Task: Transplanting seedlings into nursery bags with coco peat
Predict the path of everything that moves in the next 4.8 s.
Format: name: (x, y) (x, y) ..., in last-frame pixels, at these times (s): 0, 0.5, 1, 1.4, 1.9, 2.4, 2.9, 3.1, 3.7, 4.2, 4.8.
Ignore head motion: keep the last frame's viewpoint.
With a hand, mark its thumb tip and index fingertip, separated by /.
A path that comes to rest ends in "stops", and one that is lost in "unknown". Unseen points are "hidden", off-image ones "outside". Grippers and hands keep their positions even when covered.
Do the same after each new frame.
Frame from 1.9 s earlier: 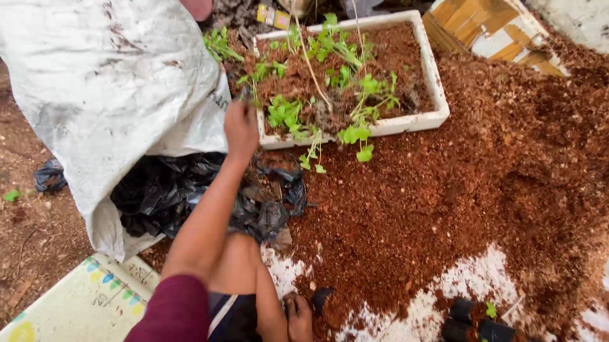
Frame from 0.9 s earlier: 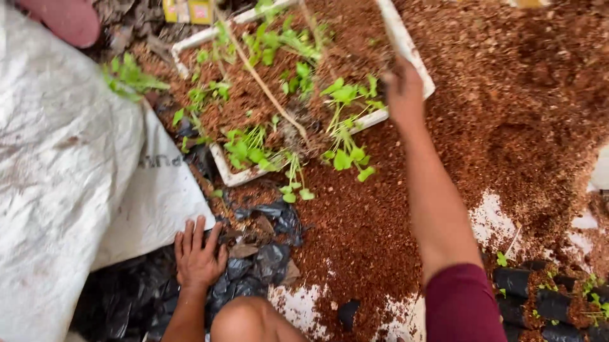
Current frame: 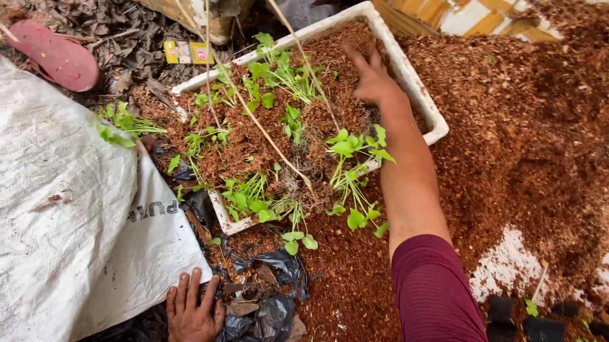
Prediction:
clump of small green seedlings: hidden hidden (365, 72) (386, 53) (531, 78) (357, 313) (357, 313) (357, 313) (308, 284) (295, 285) (299, 295)
left hand: (219, 301)/(216, 276) (222, 303)/(218, 277) (221, 302)/(218, 277) (220, 301)/(218, 276) (221, 295)/(219, 275) (225, 294)/(223, 274) (233, 279)/(230, 265) (319, 308)/(335, 299) (311, 316)/(290, 275) (293, 306)/(290, 307) (303, 324)/(303, 315)
right hand: (366, 99)/(345, 45) (362, 106)/(330, 66) (366, 84)/(374, 45) (406, 63)/(427, 20) (523, 113)/(564, 80) outside/(343, 325) outside outside outside outside outside

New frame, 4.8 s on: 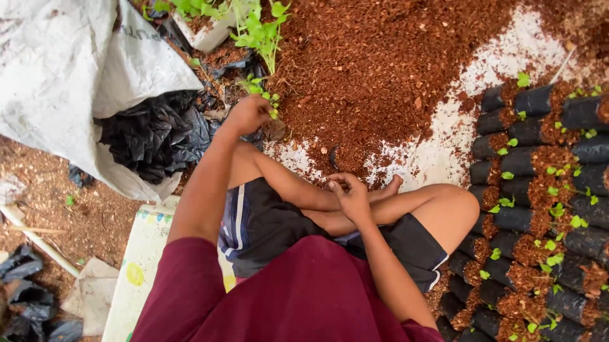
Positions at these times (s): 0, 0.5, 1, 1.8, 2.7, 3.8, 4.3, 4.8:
single small seedling: hidden (285, 138) (307, 159) (328, 165) (339, 164) (350, 152) (347, 149) (348, 159)
left hand: (268, 115)/(269, 111) (294, 142)/(292, 128) (312, 160)/(312, 157) (335, 161)/(335, 159) (339, 168)/(341, 154) (286, 135)/(284, 135) (322, 143)/(322, 141) (340, 161)/(343, 160)
right hand: (328, 183)/(329, 178) (307, 154)/(311, 146) (345, 174)/(351, 159) (345, 173)/(347, 161) (348, 166)/(351, 157) (354, 162)/(358, 160) stops

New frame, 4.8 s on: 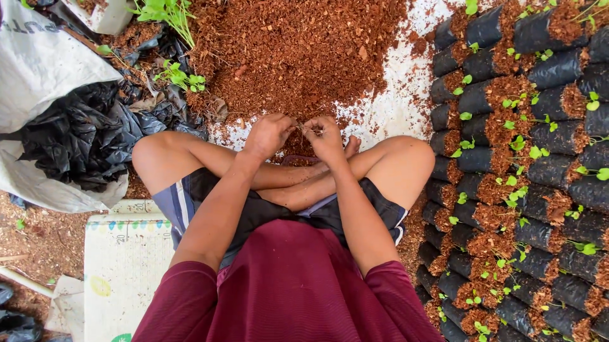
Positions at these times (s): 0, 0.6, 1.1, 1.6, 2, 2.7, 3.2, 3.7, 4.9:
single small seedling: (299, 125) (297, 124) (296, 124) (296, 125) (300, 124) (316, 111) (563, 58) (563, 56) hidden
black nursery bag filled with coco peat: (299, 141) (301, 140) (297, 138) (294, 139) (297, 138) (319, 116) (555, 66) (548, 68) hidden
left hand: (291, 128)/(294, 127) (291, 134)/(294, 130) (286, 135)/(294, 130) (293, 136)/(291, 111) (291, 133)/(293, 119) (285, 134)/(280, 131) (281, 144)/(279, 140) (281, 150)/(280, 146) (287, 145)/(284, 143)
right hand: (305, 130)/(306, 124) (308, 130)/(306, 123) (312, 142)/(300, 126) (309, 145)/(302, 132) (301, 132)/(300, 115) (332, 115)/(330, 122) (558, 76)/(563, 82) (560, 72)/(561, 84) (305, 145)/(301, 140)

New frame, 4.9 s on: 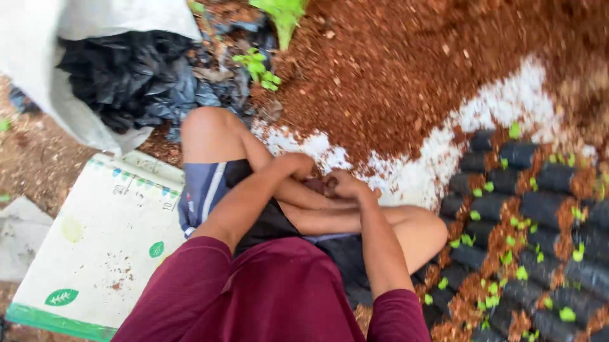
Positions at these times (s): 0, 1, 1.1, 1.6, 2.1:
empty black nursery bag: hidden (223, 53) (229, 57) (327, 153) (330, 167)
left hand: (315, 175)/(310, 170) (221, 63)/(217, 63) (226, 68)/(218, 65) (314, 147)/(317, 143) (331, 163)/(323, 166)
right hand: (329, 182)/(326, 174) (332, 171)/(332, 167) (326, 163)/(325, 159) (330, 156)/(338, 160) (322, 178)/(338, 185)

